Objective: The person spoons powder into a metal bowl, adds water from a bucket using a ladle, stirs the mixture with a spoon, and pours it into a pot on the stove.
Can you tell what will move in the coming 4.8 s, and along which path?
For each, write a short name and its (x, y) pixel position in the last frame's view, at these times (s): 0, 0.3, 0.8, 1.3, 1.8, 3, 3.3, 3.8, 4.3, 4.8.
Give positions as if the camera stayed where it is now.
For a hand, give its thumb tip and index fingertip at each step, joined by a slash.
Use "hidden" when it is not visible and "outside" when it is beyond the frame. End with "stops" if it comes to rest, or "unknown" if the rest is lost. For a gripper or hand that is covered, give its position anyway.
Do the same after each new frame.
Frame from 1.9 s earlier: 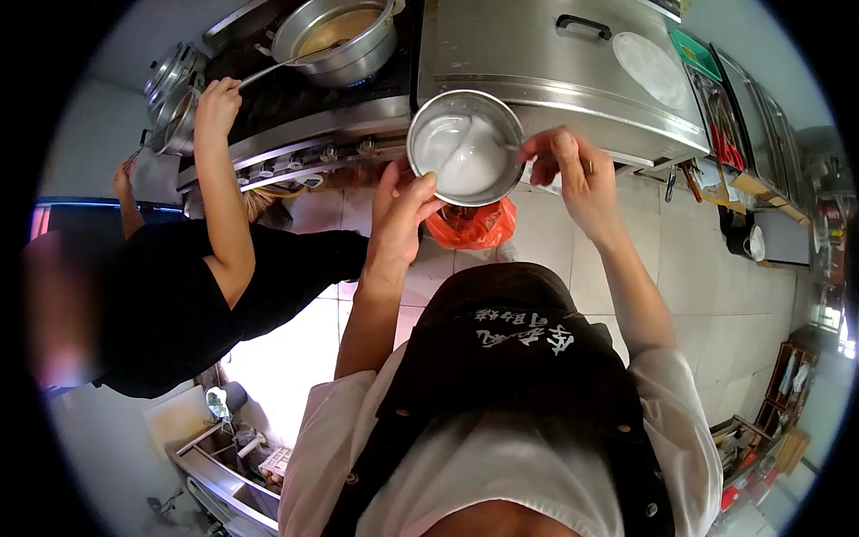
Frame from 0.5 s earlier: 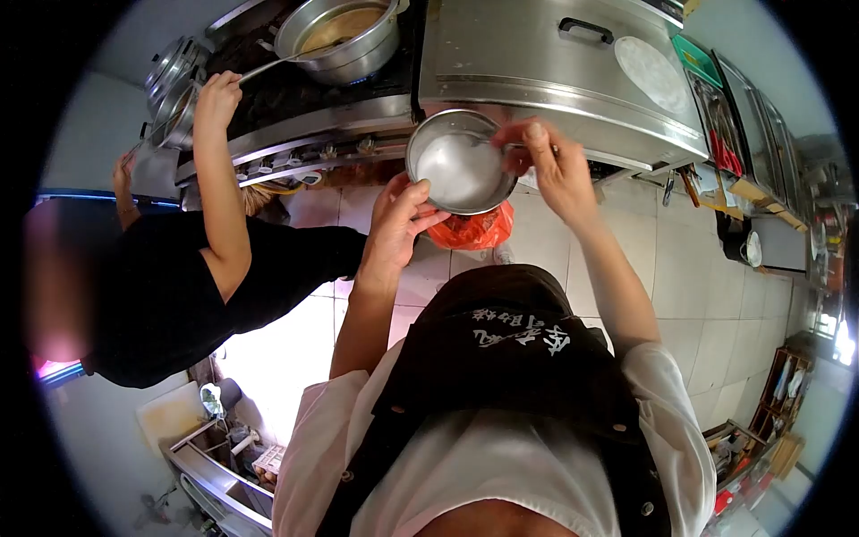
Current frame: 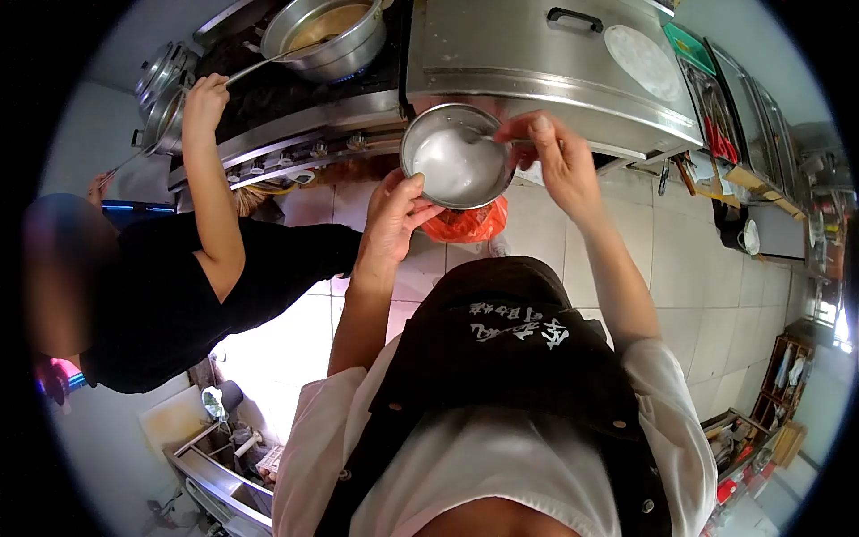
small steel bowl of white liquid: (458, 156) (461, 160) (457, 151) (426, 106) (389, 24) hidden hidden hidden hidden hidden
metal stirring spoon: (494, 137) (481, 173) (486, 137) (468, 107) (477, 21) hidden hidden hidden hidden hidden
left hand: (417, 177)/(422, 166) (424, 179)/(428, 169) (413, 170)/(422, 165) (375, 118)/(389, 124) (300, 94)/(339, 81) (398, 238)/(408, 227) stops
right hand: (537, 117)/(509, 133) (533, 135)/(498, 159) (544, 105)/(510, 127) (474, 154)/(466, 132) (471, 34)/(452, 18) unknown

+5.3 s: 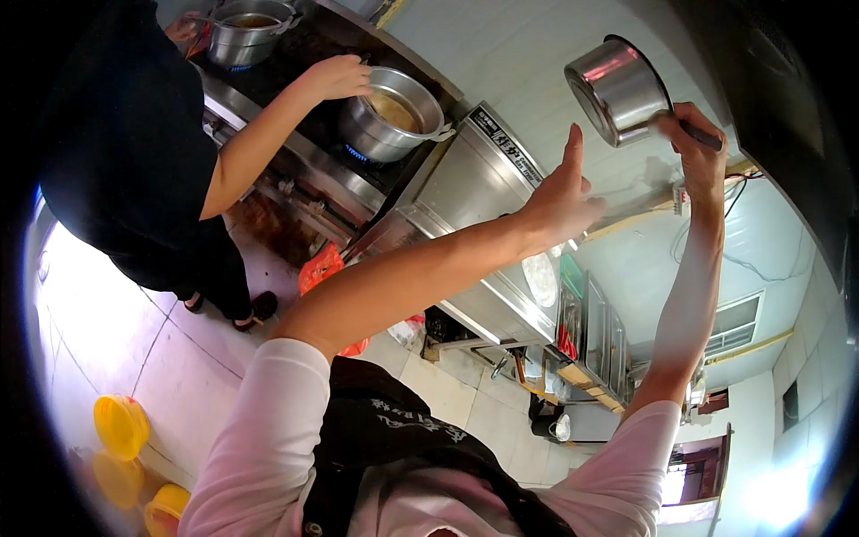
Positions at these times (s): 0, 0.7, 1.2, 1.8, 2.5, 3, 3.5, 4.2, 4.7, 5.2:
small steel bowl of white liquid: (616, 90) (585, 110) (463, 212) (438, 242) (446, 253) (440, 272) (457, 309) (541, 385) (585, 425) (610, 441)
metal stirring spoon: (679, 124) (650, 147) (461, 255) (442, 281) (464, 279) (464, 301) (473, 335) (577, 403) (601, 440) (623, 456)
left hand: (602, 207)/(567, 133) (542, 193)/(533, 182) (434, 210)/(438, 218) (424, 252)/(404, 226) (434, 261)/(416, 239) (424, 278)/(413, 255) (440, 316)/(430, 294) (535, 393)/(529, 377) (585, 424)/(579, 420) (611, 437)/(607, 435)
right hand: (660, 118)/(661, 114) (628, 142)/(633, 137) (471, 269)/(472, 254) (449, 297)/(449, 282) (466, 284)/(461, 275) (470, 305)/(464, 298) (479, 342)/(476, 334) (575, 412)/(577, 407) (594, 447)/(600, 442) (615, 461)/(624, 458)

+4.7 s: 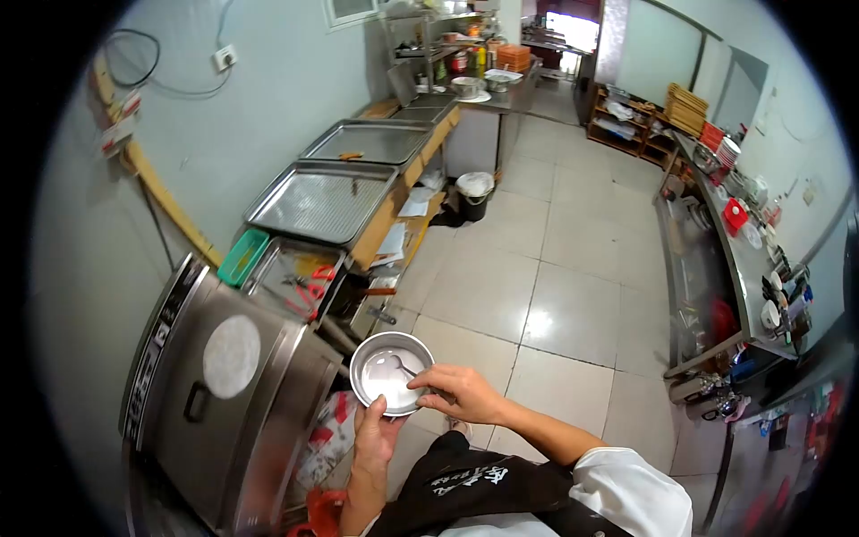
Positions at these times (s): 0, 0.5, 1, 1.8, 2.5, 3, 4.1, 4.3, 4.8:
small steel bowl of white liquid: (392, 373) (464, 223) (517, 143) (516, 92) (512, 78) (507, 75) (503, 75) stops
metal stirring spoon: (413, 376) (493, 213) (528, 151) (526, 96) (521, 81) (514, 77) (510, 76) stops
left hand: (381, 397)/(383, 378) (450, 232)/(451, 228) (510, 144)/(510, 148) (513, 91)/(510, 96) (514, 76)/(510, 83) (508, 74)/(505, 79) (504, 72)/(500, 80) stops
right hand: (423, 403)/(414, 385) (501, 240)/(498, 211) (563, 141)/(564, 126) (551, 94)/(548, 94) (524, 71)/(522, 73) (503, 67)/(504, 69) (506, 62)/(507, 68) (508, 56)/(509, 62) (519, 61)/(519, 59)

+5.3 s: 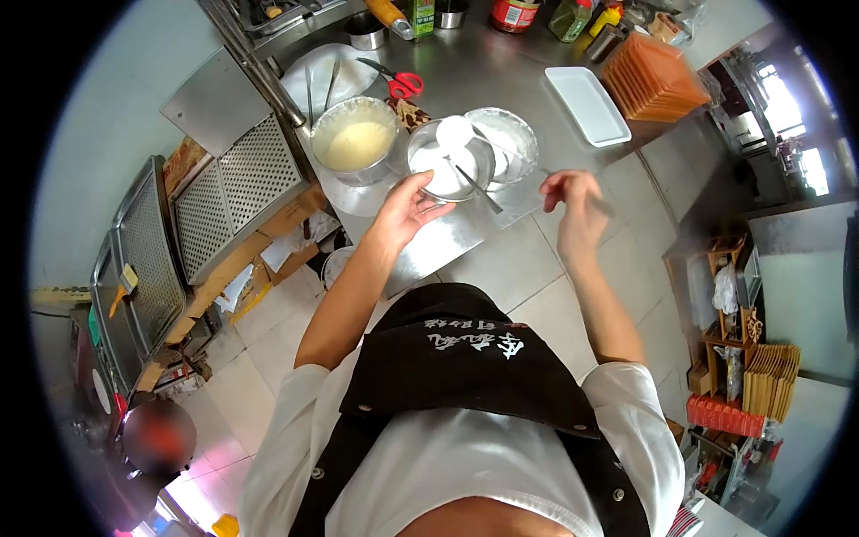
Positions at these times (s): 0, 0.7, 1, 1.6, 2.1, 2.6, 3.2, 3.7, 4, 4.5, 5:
small steel bowl of white liquid: (451, 160) (419, 179) (442, 173) (462, 162) (447, 158) (443, 158) (388, 185) (319, 258) (331, 345) (349, 454) (345, 524)
metal stirring spoon: (475, 187) (443, 201) (463, 196) (483, 187) (470, 182) (466, 182) (416, 210) (357, 265) (327, 321) (349, 458) (338, 531)
long metal powder spoon: (517, 156) (515, 163) (544, 143) (510, 169) (484, 163) (475, 169) (520, 167) (516, 181) (516, 181) (516, 181) hidden
left hand: (428, 174)/(429, 172) (401, 197)/(406, 196) (422, 188)/(424, 187) (441, 176)/(442, 177) (427, 173)/(429, 175) (423, 172)/(426, 172) (365, 210)/(374, 203) (312, 295)/(315, 274) (340, 378)/(331, 356) (364, 480)/(359, 460) (361, 536)/(352, 524)
right hand: (568, 177)/(553, 183) (538, 149)/(526, 162) (582, 134)/(559, 147) (524, 190)/(527, 190) (506, 195)/(511, 193) (496, 201)/(502, 197) (550, 160)/(535, 167) (397, 294)/(377, 263) (349, 296)/(337, 295) (347, 442)/(346, 443) (331, 529)/(332, 525)

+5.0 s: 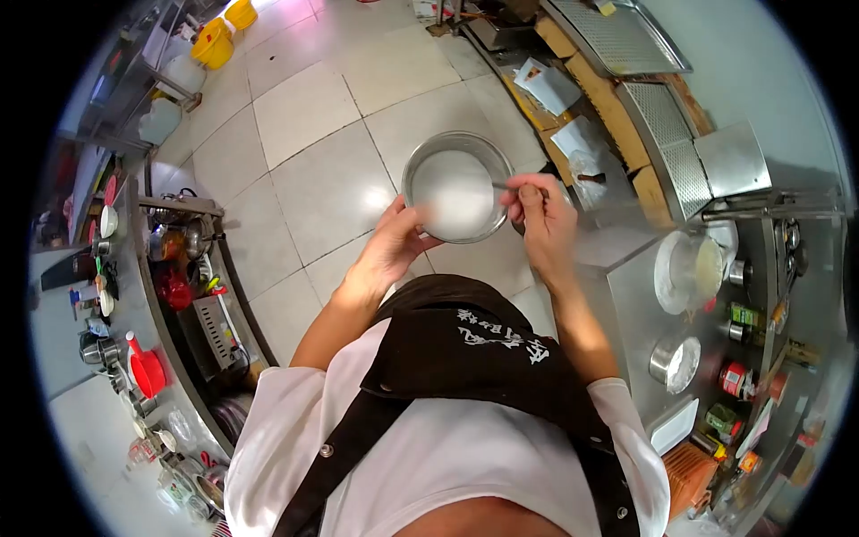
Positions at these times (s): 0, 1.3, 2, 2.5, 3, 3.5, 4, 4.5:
small steel bowl of white liquid: (458, 187) (247, 56) (240, 5) outside outside outside outside outside
metal stirring spoon: (499, 187) (246, 28) outside outside outside outside outside outside
left hand: (433, 205)/(437, 193) (229, 70)/(242, 72) (227, 13)/(235, 18) outside outside outside outside outside
right hand: (526, 185)/(514, 183) (264, 6)/(262, 14) outside outside outside outside outside outside

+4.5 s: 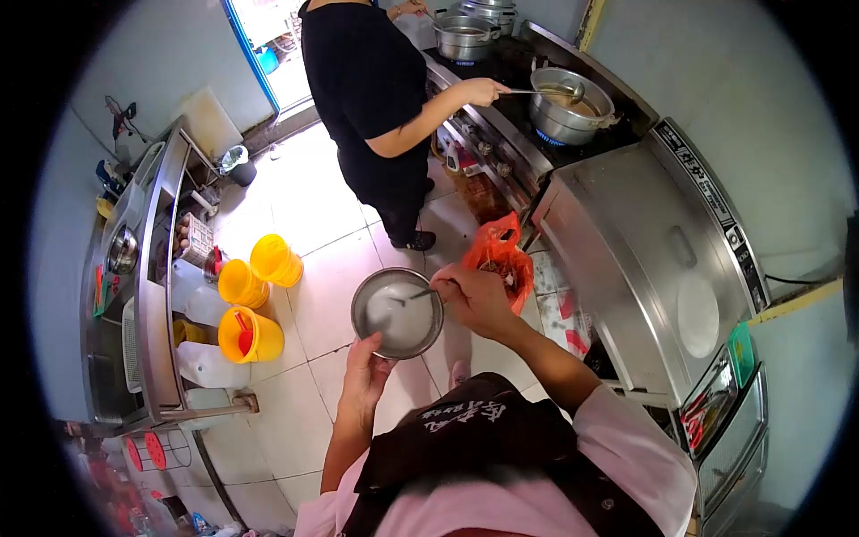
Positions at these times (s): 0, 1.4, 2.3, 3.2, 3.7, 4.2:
small steel bowl of white liquid: (397, 313) (412, 211) (427, 202) (433, 191) (458, 184) (477, 187)
metal stirring spoon: (421, 294) (441, 201) (459, 197) (459, 181) (482, 175) (501, 184)
left hand: (377, 335)/(381, 319) (384, 220)/(397, 218) (401, 211)/(411, 208) (405, 195)/(418, 198) (429, 182)/(442, 188) (449, 182)/(461, 187)
right hand: (441, 282)/(438, 279) (467, 190)/(465, 192) (482, 183)/(480, 188) (490, 169)/(486, 175) (510, 167)/(509, 173) (529, 180)/(529, 183)

